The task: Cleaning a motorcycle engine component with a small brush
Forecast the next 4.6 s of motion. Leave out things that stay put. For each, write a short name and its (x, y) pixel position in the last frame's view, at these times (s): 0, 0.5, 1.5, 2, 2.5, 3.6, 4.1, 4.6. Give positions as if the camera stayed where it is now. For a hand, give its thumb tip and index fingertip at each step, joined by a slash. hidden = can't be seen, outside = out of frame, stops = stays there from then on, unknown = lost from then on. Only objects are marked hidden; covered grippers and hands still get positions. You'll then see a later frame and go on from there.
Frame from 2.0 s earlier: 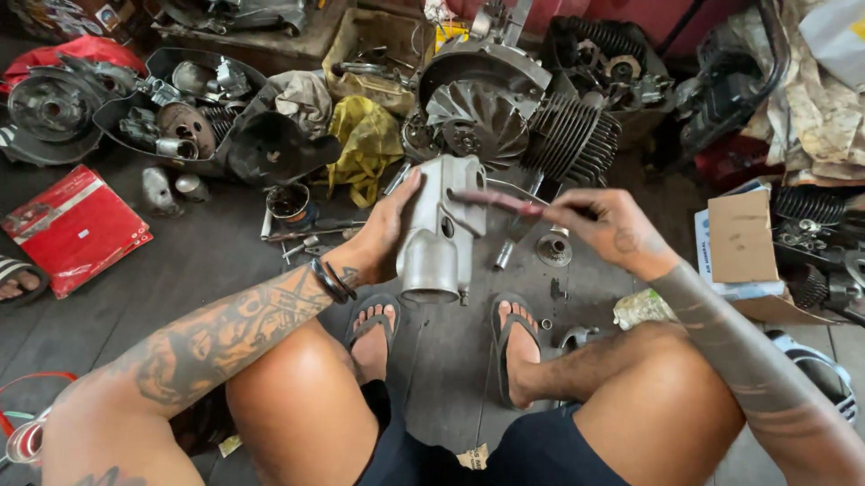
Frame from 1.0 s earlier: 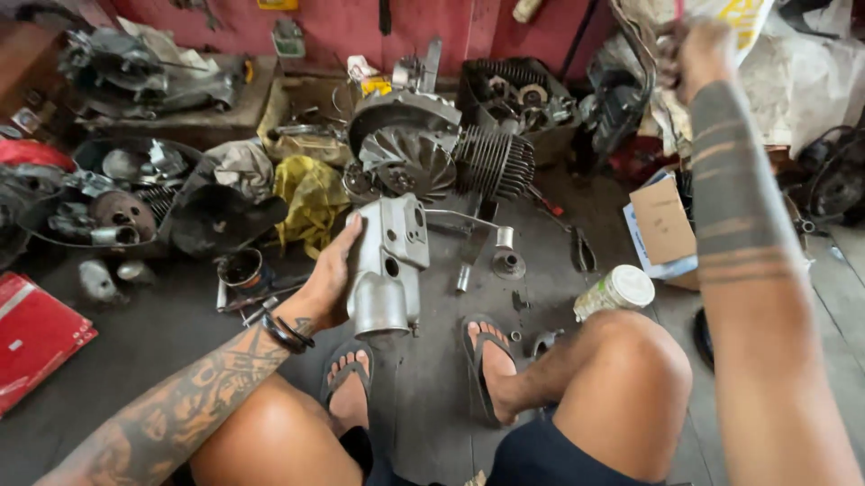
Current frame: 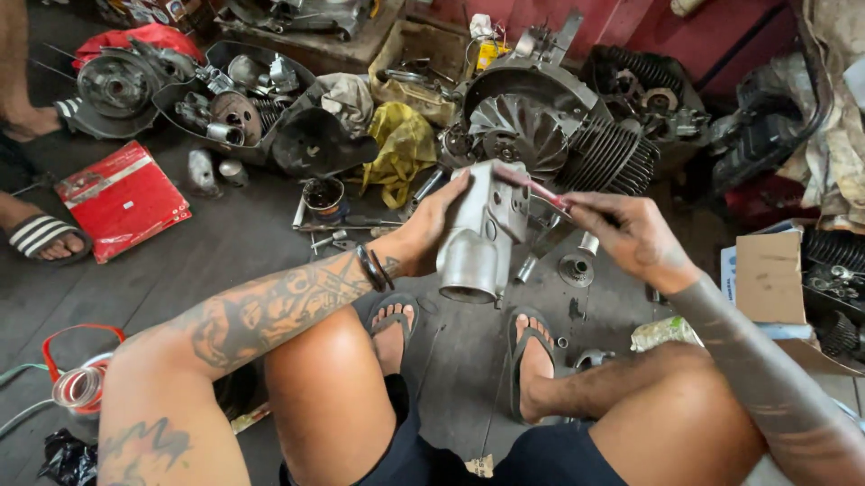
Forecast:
silver aluminum carburetor housing: (484, 229) (483, 231) (464, 230) (474, 226) (479, 237) (471, 228) (466, 222) (466, 223)
small red-handled brush: (541, 192) (544, 205) (519, 227) (542, 216) (517, 249) (516, 239) (522, 210) (576, 155)
left hand: (473, 175)/(489, 192) (464, 179)/(482, 185) (463, 179)/(459, 179) (448, 172)/(472, 205) (471, 179)/(475, 187) (450, 175)/(474, 199) (454, 164)/(462, 167) (447, 173)/(470, 182)
right hand: (570, 227)/(557, 211) (570, 236)/(554, 221) (557, 244)/(540, 237) (571, 236)/(554, 229) (555, 249)/(543, 238) (552, 244)/(544, 250) (555, 230)/(551, 245) (586, 194)/(576, 202)

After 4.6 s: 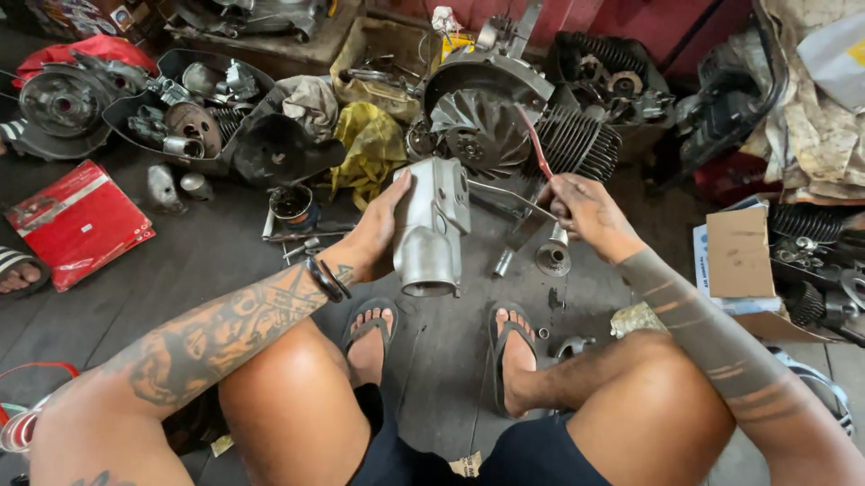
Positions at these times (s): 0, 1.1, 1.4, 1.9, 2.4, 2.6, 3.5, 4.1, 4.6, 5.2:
silver aluminum carburetor housing: (431, 225) (428, 225) (430, 228) (429, 228) (438, 225) (432, 226) (448, 231) (465, 235) (464, 235) (433, 235)
small red-handled brush: (538, 149) (490, 219) (487, 213) (482, 238) (506, 230) (501, 218) (504, 250) (511, 252) (508, 249) (482, 246)
left hand: (407, 176)/(432, 184) (403, 192)/(417, 179) (409, 173)/(419, 180) (400, 177)/(431, 197) (408, 180)/(438, 188) (401, 176)/(433, 195) (434, 182)/(450, 186) (471, 179)/(460, 178) (451, 183)/(468, 200) (427, 182)/(425, 185)
right hand: (551, 186)/(542, 195) (515, 230)/(506, 229) (507, 226)/(504, 228) (512, 240)/(507, 242) (533, 231)/(527, 235) (530, 226)/(525, 230) (545, 254)/(542, 266) (555, 265)/(558, 281) (553, 259)/(555, 276) (533, 250)/(525, 262)

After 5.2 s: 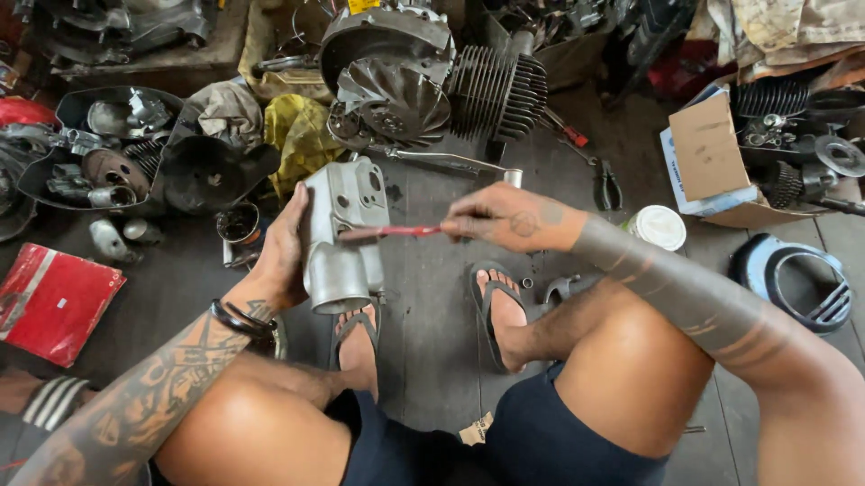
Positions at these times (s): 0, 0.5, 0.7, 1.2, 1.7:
small red-handled brush: (399, 231) (408, 234) (422, 222) (431, 200) (764, 57)
left hand: (313, 183)/(328, 182) (302, 188)/(341, 192) (303, 187)/(343, 195) (293, 180)/(321, 187) (289, 192)/(315, 194)
right hand: (451, 221)/(451, 235) (457, 220)/(454, 234) (466, 221)/(469, 234) (480, 199)/(491, 212) (746, 52)/(704, 86)

